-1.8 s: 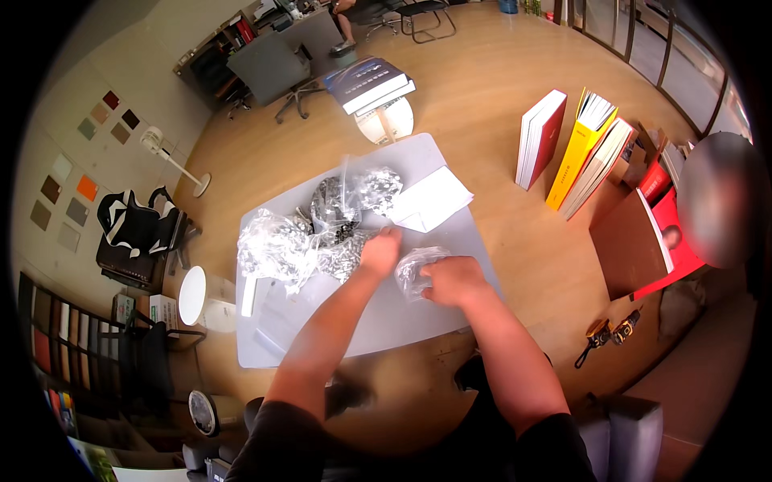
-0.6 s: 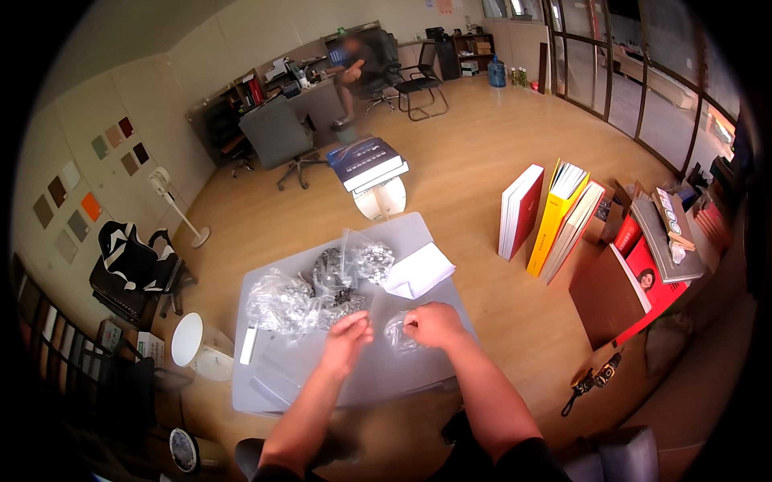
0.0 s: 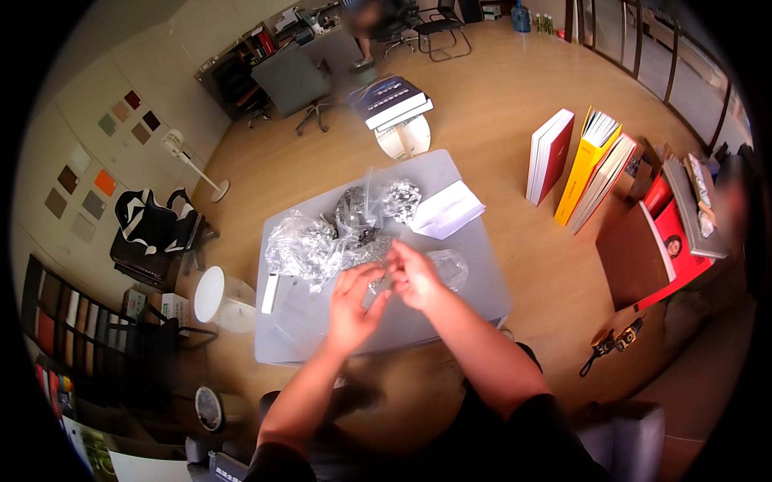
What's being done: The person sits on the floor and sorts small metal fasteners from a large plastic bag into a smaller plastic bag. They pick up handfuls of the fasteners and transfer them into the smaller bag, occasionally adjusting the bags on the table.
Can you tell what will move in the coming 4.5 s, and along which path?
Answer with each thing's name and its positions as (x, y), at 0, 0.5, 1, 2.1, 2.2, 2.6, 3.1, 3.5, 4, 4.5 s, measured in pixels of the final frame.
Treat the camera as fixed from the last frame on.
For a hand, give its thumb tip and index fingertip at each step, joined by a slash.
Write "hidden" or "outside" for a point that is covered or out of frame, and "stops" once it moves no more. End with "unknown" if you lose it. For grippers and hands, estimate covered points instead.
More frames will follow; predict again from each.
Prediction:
small clear plastic bag: (448, 270) (425, 280) (430, 282) (435, 281) stops
zip bag of shiny silver fasteners: (399, 199) (396, 200) (400, 198) (298, 316) (299, 313) (316, 304) stops
large clear bag of dark metal nuts: (356, 211) (356, 211) (356, 211) (356, 211) (356, 211) (356, 211) (356, 211) (360, 207) (367, 205) (371, 203)
left hand: (386, 291)/(383, 272) (374, 205)/(359, 196) (384, 182)/(376, 182) (267, 295)/(267, 292) (266, 301)/(267, 293) (344, 271)/(351, 264) (375, 246)/(377, 243) (372, 244)/(375, 244) (367, 234)/(374, 230) (357, 243)/(363, 237)
right hand: (394, 241)/(390, 257) (423, 289)/(436, 265) (428, 282)/(439, 264) (445, 272)/(457, 242) (445, 272)/(458, 241) (438, 271)/(451, 242) (437, 273)/(450, 244) (439, 273)/(453, 248) (437, 272)/(448, 250) (433, 270)/(444, 251)

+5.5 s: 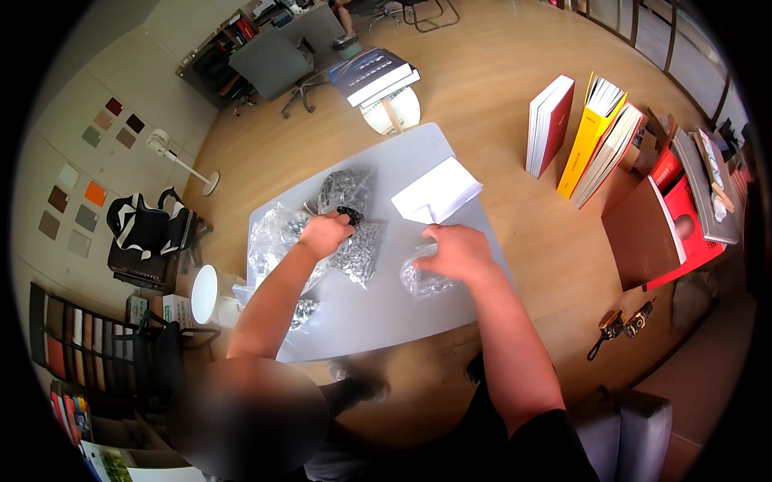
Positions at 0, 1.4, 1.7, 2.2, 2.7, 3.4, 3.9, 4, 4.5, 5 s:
small clear plastic bag: (425, 274) (422, 273) (420, 275) (424, 274) (425, 288) (422, 289) (422, 290) (424, 288) (424, 290) (433, 289)
large clear bag of dark metal nuts: (346, 195) (342, 188) (346, 180) (399, 193) (398, 201) stops
left hand: (340, 235)/(347, 234) (326, 164)/(327, 162) (331, 145)/(334, 140) (390, 172)/(392, 168) (397, 231)/(395, 216) (359, 219)/(354, 212) (347, 230)/(349, 225) (351, 227)/(353, 221) (360, 249)/(357, 241) (389, 230)/(389, 227)
right hand: (420, 265)/(431, 236) (432, 272)/(442, 253) (428, 277)/(441, 254) (431, 275)/(444, 256) (427, 278)/(440, 267) (425, 281)/(436, 265) (425, 284)/(436, 268) (427, 282)/(439, 266) stops

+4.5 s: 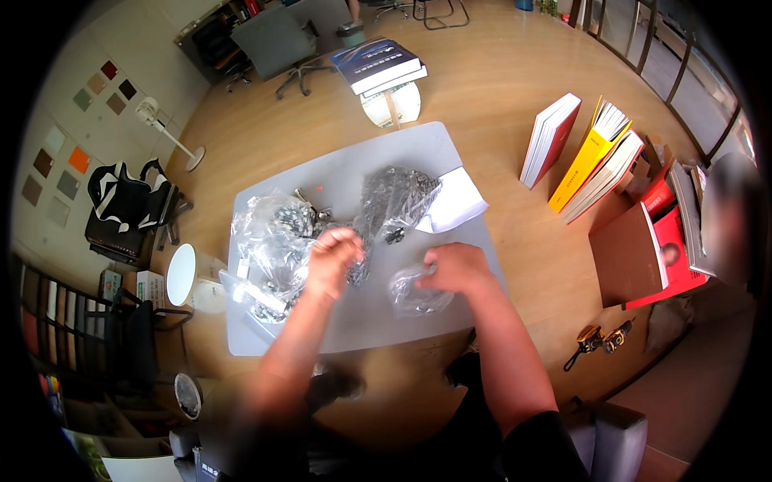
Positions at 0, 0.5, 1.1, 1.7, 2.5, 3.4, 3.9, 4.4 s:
left hand: (354, 244)/(351, 235) (384, 226)/(385, 223) (419, 214)/(405, 184) (416, 219)/(408, 197) (412, 231)/(408, 206) (412, 242)/(404, 225) (421, 226)/(404, 193) (418, 241)/(406, 217)

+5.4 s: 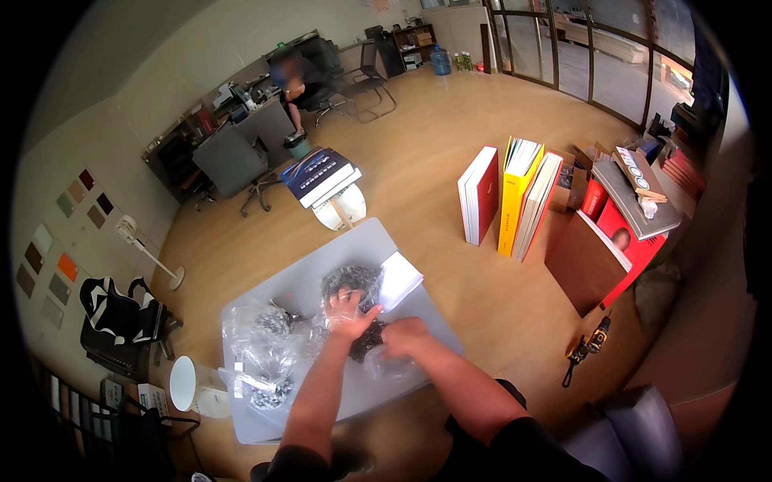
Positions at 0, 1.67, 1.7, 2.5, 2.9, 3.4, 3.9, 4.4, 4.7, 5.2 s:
small clear plastic bag: (390, 363) (396, 363) (397, 364) (368, 400) (394, 445) (388, 455) (395, 467) (377, 435) (377, 430) (390, 423)
left hand: (379, 311)/(359, 292) (373, 360)/(370, 337) (372, 360)/(370, 337) (375, 454)/(356, 437) (364, 440)/(363, 427) (356, 445)/(388, 430) (374, 437)/(406, 423) (370, 430)/(386, 417) (376, 422)/(388, 409) (371, 418)/(389, 406)
right hand: (387, 356)/(393, 345) (390, 354)/(398, 342) (390, 354)/(398, 342) (366, 390)/(382, 380) (416, 449)/(429, 441) (411, 459)/(422, 453) (392, 464)/(401, 460) (382, 444)/(376, 429) (379, 432)/(379, 423) (388, 432)/(392, 430)

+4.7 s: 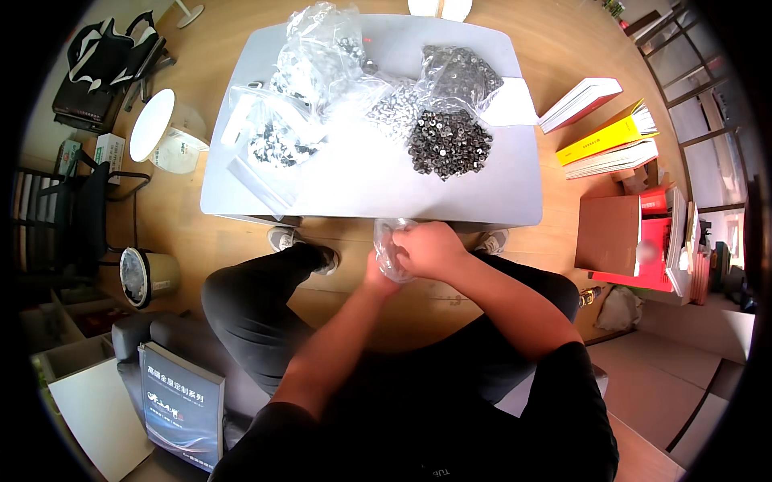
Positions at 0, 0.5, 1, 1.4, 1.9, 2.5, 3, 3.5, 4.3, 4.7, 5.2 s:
small clear plastic bag: (391, 249) (407, 247) (410, 249) (411, 248) (420, 251) (420, 249) (416, 247) (416, 246) stops
left hand: (389, 237)/(409, 229) (388, 230)/(413, 226) (389, 233)/(408, 227) (395, 232)/(411, 227) (399, 231)/(420, 227) (402, 229)/(421, 224) (404, 226)/(421, 224) (401, 229)/(415, 227) stops
right hand: (401, 255)/(405, 243) (403, 257)/(406, 258) (448, 188)/(449, 171) (441, 189)/(440, 180) (445, 202)/(441, 182) (450, 214)/(442, 195) (440, 231)/(435, 218) (437, 198)/(444, 171) (424, 210)/(426, 197) (428, 195)/(429, 174) (416, 181)/(420, 163)

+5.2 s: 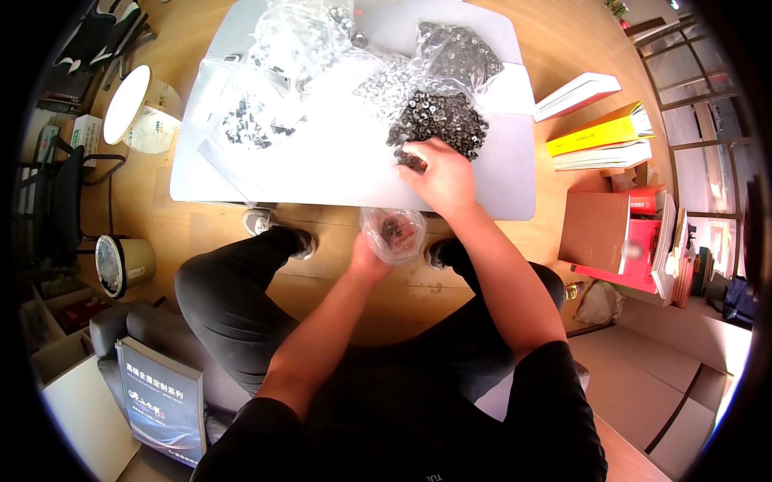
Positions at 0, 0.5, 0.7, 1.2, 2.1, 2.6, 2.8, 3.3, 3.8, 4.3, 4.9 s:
right hand: (404, 167)/(408, 148) (397, 198)/(402, 186) (394, 216)/(397, 200) (409, 166)/(409, 149) (425, 194)/(417, 169) (423, 186)/(418, 165) (437, 170)/(436, 149) (426, 181)/(422, 165) (436, 161)/(423, 147) (436, 166)/(424, 150) (399, 220)/(391, 204)

